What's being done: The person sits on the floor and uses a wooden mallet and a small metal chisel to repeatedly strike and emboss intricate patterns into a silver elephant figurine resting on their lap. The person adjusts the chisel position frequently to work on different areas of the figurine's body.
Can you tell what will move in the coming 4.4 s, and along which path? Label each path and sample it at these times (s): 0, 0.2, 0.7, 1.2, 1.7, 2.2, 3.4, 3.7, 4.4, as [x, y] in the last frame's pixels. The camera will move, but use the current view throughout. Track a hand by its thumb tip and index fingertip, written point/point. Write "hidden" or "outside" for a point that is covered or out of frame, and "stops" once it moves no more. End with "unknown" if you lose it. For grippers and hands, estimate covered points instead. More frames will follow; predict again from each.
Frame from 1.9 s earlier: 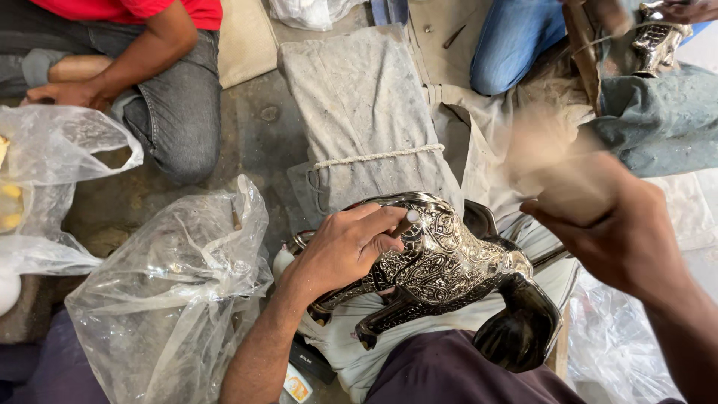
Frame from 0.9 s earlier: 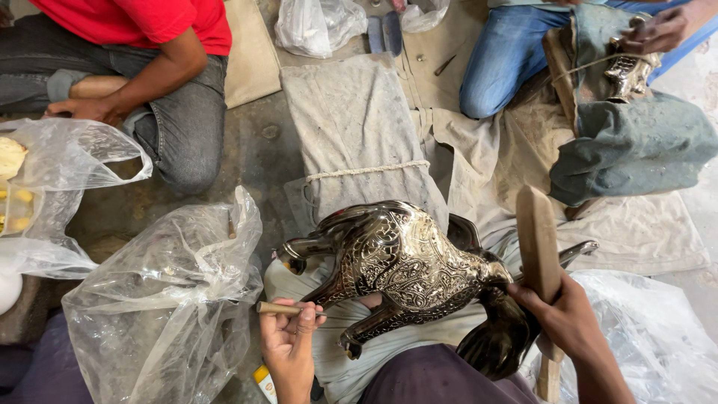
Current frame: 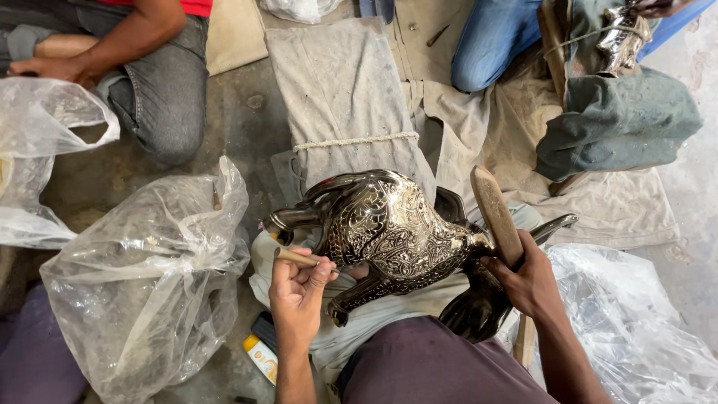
wooden mallet stick: [507, 245] [506, 244] [503, 250] [508, 212] [496, 162] [506, 184] [497, 184] [483, 180] [501, 191]
small metal chisel: [305, 261] [306, 254] [316, 216] [366, 187] [366, 187] [365, 199] [365, 197] [370, 192] [374, 196]
left hand: [324, 266]/[311, 253] [326, 260]/[313, 247] [331, 222]/[323, 210] [374, 208]/[371, 180] [373, 206]/[368, 182] [375, 210]/[370, 186] [372, 209]/[369, 187] [377, 207]/[374, 184] [364, 206]/[379, 187]
right hand: [484, 259]/[501, 244] [482, 261]/[498, 243] [480, 266]/[499, 241] [514, 226]/[501, 181] [510, 197]/[497, 148] [512, 200]/[495, 148] [494, 191]/[486, 153] [504, 202]/[492, 160] [515, 203]/[501, 163]

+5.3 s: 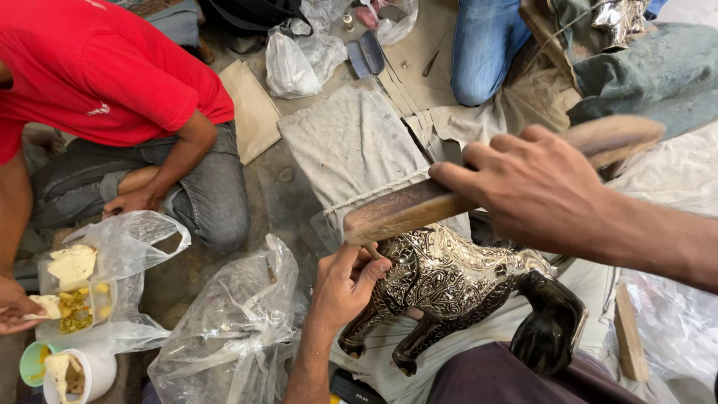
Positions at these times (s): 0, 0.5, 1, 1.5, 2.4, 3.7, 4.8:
wooden mallet stick: [499, 182] [463, 186] [495, 187] [498, 188] [516, 199] [335, 184] [445, 174]
small metal chisel: [374, 254] [373, 247] [377, 251] [381, 248] [377, 246] [341, 265] hidden
left hand: [388, 259]/[377, 242] [388, 257]/[378, 239] [391, 258]/[382, 243] [394, 260]/[384, 244] [388, 254]/[375, 239] [351, 261]/[341, 255] [354, 249]/[341, 238]
right hand: [482, 195]/[443, 166] [483, 196]/[458, 163] [483, 200]/[459, 168] [500, 195]/[466, 166] [530, 203]/[495, 177] [303, 246]/[303, 211] [451, 180]/[400, 166]

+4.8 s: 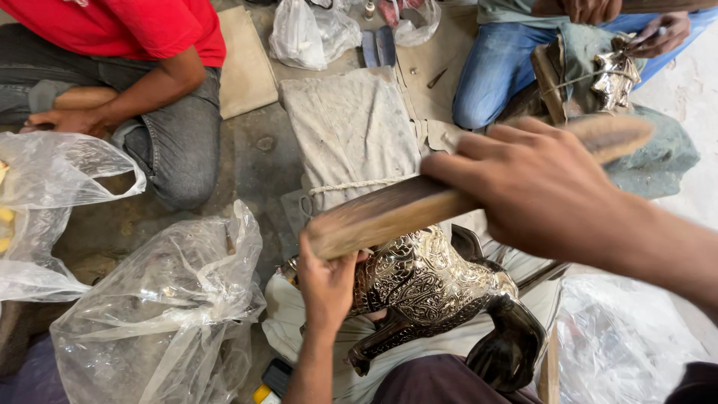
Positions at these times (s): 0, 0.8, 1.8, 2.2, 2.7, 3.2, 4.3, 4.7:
wooden mallet stick: [477, 185] [540, 206] [537, 209] [541, 214] [538, 247] [576, 138] [482, 141] [487, 149]
small metal chisel: hidden [413, 227] [419, 238] [417, 233] [403, 232] [409, 232] [368, 221] [370, 225]
left hand: [357, 239]/[343, 225] [416, 252]/[406, 230] [425, 257]/[422, 234] [421, 260]/[410, 237] [417, 247]/[413, 228] [418, 255]/[410, 233] [391, 233]/[369, 215] [391, 235]/[369, 217]
right hand: [480, 192]/[435, 166] [547, 211]/[538, 178] [542, 220]/[535, 183] [551, 223]/[532, 196] [543, 256]/[530, 215] [528, 197]/[529, 165] [471, 144]/[446, 125] [460, 148]/[442, 139]

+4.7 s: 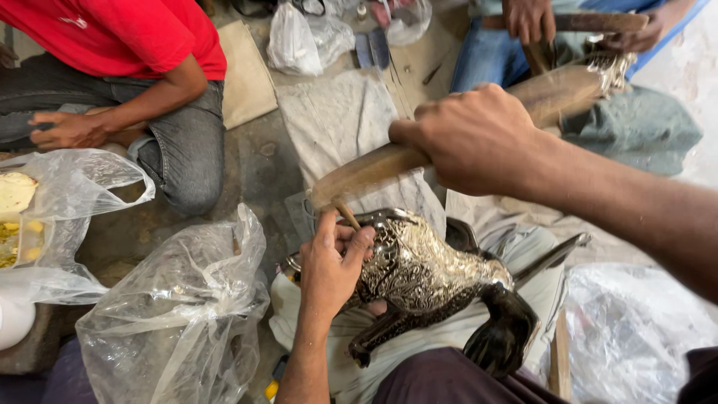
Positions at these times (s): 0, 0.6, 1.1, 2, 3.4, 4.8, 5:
wooden mallet stick: [454, 137] [449, 135] [443, 138] [406, 138] [370, 167] [549, 244] [539, 237]
small metal chisel: [350, 218] [351, 214] [345, 217] [359, 209] [342, 225] [371, 253] [355, 246]
left hand: [370, 227]/[350, 210] [372, 226]/[354, 216] [365, 224]/[348, 216] [375, 225]/[364, 216] [363, 237]/[351, 228] [394, 261]/[375, 234] [380, 256]/[362, 234]
right hand: [428, 137]/[411, 130] [439, 140]/[416, 130] [433, 142]/[409, 115] [432, 171]/[420, 151] [413, 165]/[403, 152] [534, 272]/[561, 228] [530, 269]/[550, 236]

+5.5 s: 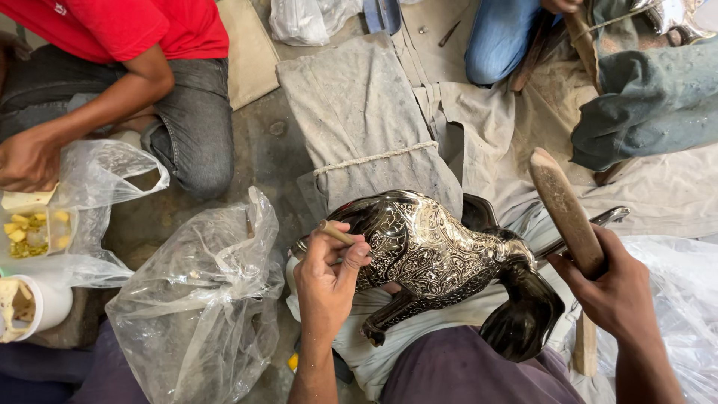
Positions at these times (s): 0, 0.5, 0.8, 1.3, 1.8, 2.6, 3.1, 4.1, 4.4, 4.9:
wooden mallet stick: [572, 224] [527, 180] [432, 193] [489, 148] [487, 179] [543, 220] [551, 215] [562, 202] [538, 162] [409, 195]
small metal chisel: [341, 237] [354, 250] [351, 255] [361, 248] hidden hidden [434, 250] [394, 211] [406, 218] [378, 233]
left hand: [365, 243]/[351, 227] [377, 248]/[357, 241] [375, 251]/[353, 242] [379, 244]/[367, 240] [386, 258]/[385, 260] [401, 260]/[406, 243] [391, 267]/[429, 238] [400, 233]/[394, 200] [403, 237]/[410, 205] [376, 246]/[367, 241]
right hand: [553, 259]/[579, 228] [542, 215]/[546, 168] [408, 207]/[377, 167] [395, 201]/[383, 163] [414, 210]/[377, 181] [544, 217]/[519, 184] [545, 217]/[551, 195] [567, 209]/[540, 177] [541, 200]/[532, 157] [399, 209]/[379, 178]

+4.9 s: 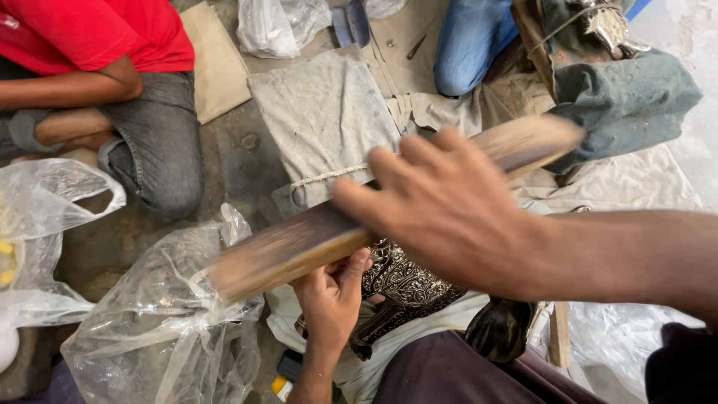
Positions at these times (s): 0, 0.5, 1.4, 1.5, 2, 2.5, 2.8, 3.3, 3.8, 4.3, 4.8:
wooden mallet stick: [398, 204] [423, 187] [517, 240] [551, 238] [522, 247] [514, 236] [542, 225] [523, 248] [633, 243] [513, 222] [482, 145]
small metal chisel: [365, 243] [339, 257] [409, 241] [410, 242] [415, 251] [412, 249] [416, 251] [417, 250] [418, 238] [388, 219] [389, 211]
left hand: [362, 255]/[353, 251] [359, 255]/[343, 251] [376, 249]/[410, 227] [377, 251]/[409, 232] [388, 255]/[417, 235] [396, 261]/[415, 239] [399, 262]/[418, 239] [394, 258]/[416, 237] [388, 248]/[419, 229] [400, 234]/[386, 213] [403, 228]/[388, 212]
right hand: [388, 218]/[368, 188] [373, 226]/[353, 182] [522, 250]/[530, 218] [528, 256]/[528, 225] [523, 247]/[520, 226] [522, 237]/[525, 217] [511, 242]/[517, 225] [518, 249]/[531, 228] [539, 248]/[547, 232] [524, 255]/[520, 207] [523, 179]/[500, 156]

